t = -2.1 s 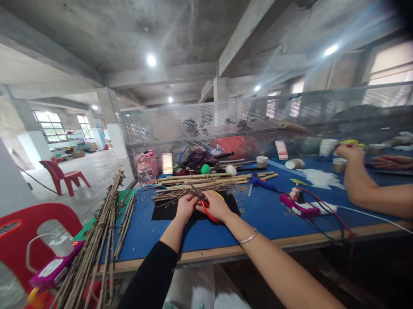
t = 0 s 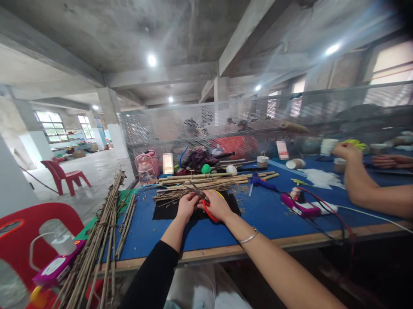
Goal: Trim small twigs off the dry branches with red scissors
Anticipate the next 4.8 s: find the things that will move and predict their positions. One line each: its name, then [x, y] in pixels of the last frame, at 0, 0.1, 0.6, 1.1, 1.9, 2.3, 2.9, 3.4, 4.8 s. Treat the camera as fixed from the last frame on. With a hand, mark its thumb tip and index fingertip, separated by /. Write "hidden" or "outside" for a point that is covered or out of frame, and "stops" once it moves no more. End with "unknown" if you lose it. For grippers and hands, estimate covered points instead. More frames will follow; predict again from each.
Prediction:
red-handled scissors: [204, 201] [204, 201] [204, 202] [204, 202] [204, 202] [207, 196] [214, 183] [223, 195] [227, 202]
thin dry branch: [196, 196] [196, 195] [196, 196] [195, 197] [195, 196] [195, 196] [200, 186] hidden hidden
left hand: [201, 196]/[201, 194] [200, 196]/[200, 195] [200, 197]/[200, 197] [200, 197]/[200, 197] [199, 197]/[201, 198] [194, 193]/[194, 195] [192, 193]/[193, 195] [202, 201]/[195, 204] [188, 188]/[191, 192]
right hand: [200, 205]/[202, 193] [200, 205]/[202, 193] [199, 206]/[202, 194] [198, 206]/[203, 199] [198, 207]/[203, 195] [202, 200]/[207, 187] [203, 180]/[207, 188] [217, 198]/[219, 196] [226, 208]/[222, 200]

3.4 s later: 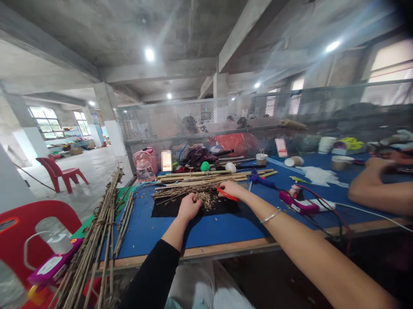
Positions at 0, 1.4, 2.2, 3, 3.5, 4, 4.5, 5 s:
red-handled scissors: [223, 192] [226, 200] [205, 197] stops
left hand: [201, 199]/[194, 202] [187, 186]/[190, 190] [197, 190]/[198, 190] [200, 193]/[201, 191] stops
right hand: [216, 195]/[218, 194] [225, 206]/[221, 197] [201, 199]/[204, 189] [199, 202]/[201, 190] [201, 201]/[200, 194] [200, 202]/[202, 193] stops

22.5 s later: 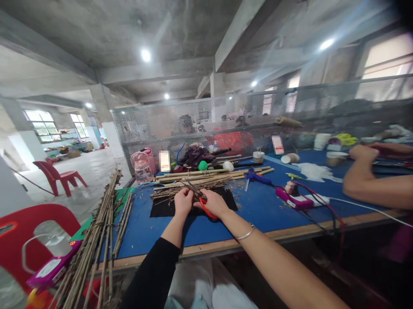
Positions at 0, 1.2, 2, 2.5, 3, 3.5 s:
red-handled scissors: [201, 198] [212, 189] [211, 183] [204, 187] [215, 184] [216, 184]
thin dry branch: [192, 191] [191, 188] [194, 180] [193, 177] [195, 179] [196, 180]
left hand: [192, 190]/[195, 193] [177, 193]/[177, 194] [185, 181]/[187, 185] [185, 177]/[188, 176] [185, 176]/[187, 178] [187, 189]/[188, 179]
right hand: [196, 203]/[200, 196] [208, 187]/[213, 183] [204, 183]/[205, 176] [197, 186]/[197, 181] [209, 187]/[209, 180] [217, 184]/[216, 178]

